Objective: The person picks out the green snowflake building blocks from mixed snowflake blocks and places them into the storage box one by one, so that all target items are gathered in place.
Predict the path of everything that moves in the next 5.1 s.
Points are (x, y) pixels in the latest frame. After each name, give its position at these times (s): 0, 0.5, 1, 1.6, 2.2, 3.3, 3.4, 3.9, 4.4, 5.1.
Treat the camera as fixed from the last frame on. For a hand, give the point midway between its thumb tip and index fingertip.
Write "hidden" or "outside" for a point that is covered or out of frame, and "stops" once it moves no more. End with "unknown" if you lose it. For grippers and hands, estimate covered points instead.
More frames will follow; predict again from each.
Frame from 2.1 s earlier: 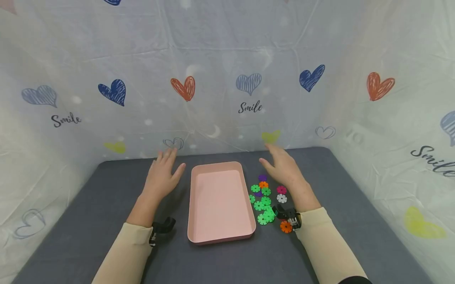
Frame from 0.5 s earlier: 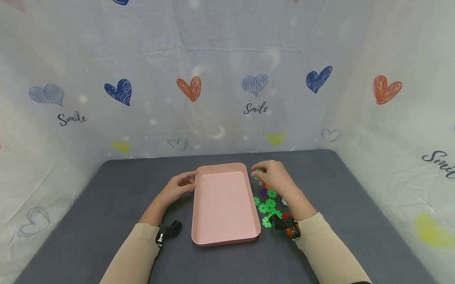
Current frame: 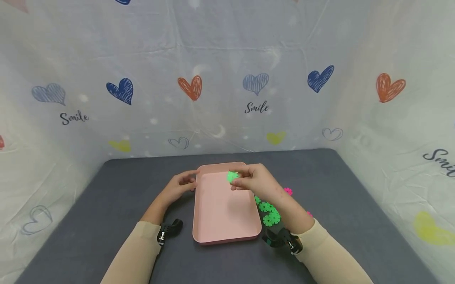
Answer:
green snowflake block: (232, 177) (208, 214) (204, 237) stops
green snowflake block: (257, 200) (257, 200) (257, 200) (257, 200) hidden (217, 189) (209, 199) (204, 221) stops
green snowflake block: (273, 192) (273, 192) (273, 192) (273, 192) (273, 192) (273, 192) (273, 192) (273, 192) (273, 192) (262, 176)
right hand: (229, 177) (207, 214) (207, 236) (230, 184) (255, 198) (213, 189) (207, 198) (204, 223) (224, 190) (271, 188)

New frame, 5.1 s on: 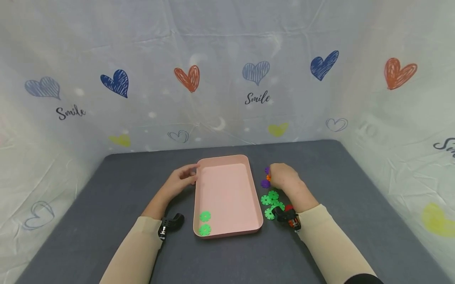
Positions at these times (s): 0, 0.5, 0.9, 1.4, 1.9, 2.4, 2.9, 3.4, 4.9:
green snowflake block: (263, 169) (255, 157) (209, 186) (209, 199) (206, 201) stops
green snowflake block: (266, 200) (266, 200) (266, 200) (266, 200) (266, 200) (266, 200) (261, 193) stops
right hand: (273, 181) (249, 158) (207, 186) (207, 199) (212, 191) (248, 179) (269, 191) (266, 196) (209, 182)

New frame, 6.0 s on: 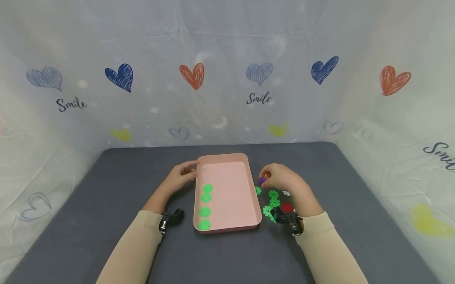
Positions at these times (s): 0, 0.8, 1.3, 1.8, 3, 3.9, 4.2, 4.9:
green snowflake block: (257, 190) (259, 170) (220, 164) (208, 178) stops
green snowflake block: (274, 194) (274, 194) hidden hidden (268, 182) (222, 222) stops
green snowflake block: (274, 203) (274, 203) (274, 203) (274, 203) (274, 203) (274, 203) (274, 203) (274, 186)
right hand: (258, 183) (254, 173) (216, 163) (207, 178) (260, 187) (220, 223) (244, 190) (269, 186)

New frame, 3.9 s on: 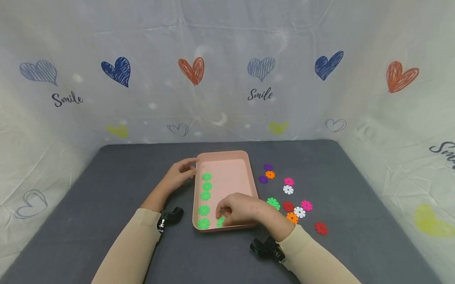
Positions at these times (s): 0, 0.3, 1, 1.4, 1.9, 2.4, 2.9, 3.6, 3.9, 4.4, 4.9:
green snowflake block: (272, 202) (272, 202) (276, 186) (248, 173) (223, 209) stops
green snowflake block: (267, 212) (267, 212) (267, 212) (267, 212) (267, 212) (267, 212) (257, 196) (244, 176) (228, 186) (223, 197) (222, 198)
right hand: (219, 222) (244, 189) (271, 185) (244, 176) (219, 210) (258, 190) (265, 212) (241, 175) (226, 185) (220, 192) (266, 197)

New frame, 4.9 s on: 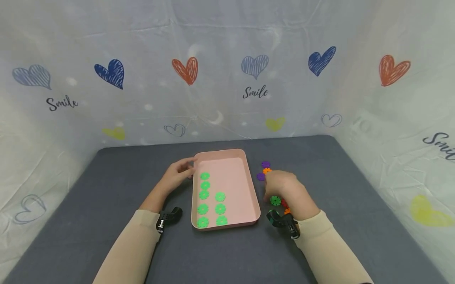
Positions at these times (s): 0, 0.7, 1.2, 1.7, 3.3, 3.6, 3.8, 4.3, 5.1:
green snowflake block: (275, 200) (279, 205) (281, 204) (271, 187) (220, 187) stops
green snowflake block: (273, 214) (273, 214) (273, 214) (273, 214) (273, 214) (273, 214) (272, 214) (255, 170) (218, 174)
right hand: (263, 194) (272, 201) (275, 202) (266, 186) (243, 176) (273, 215) (275, 217) (251, 170) (214, 174)

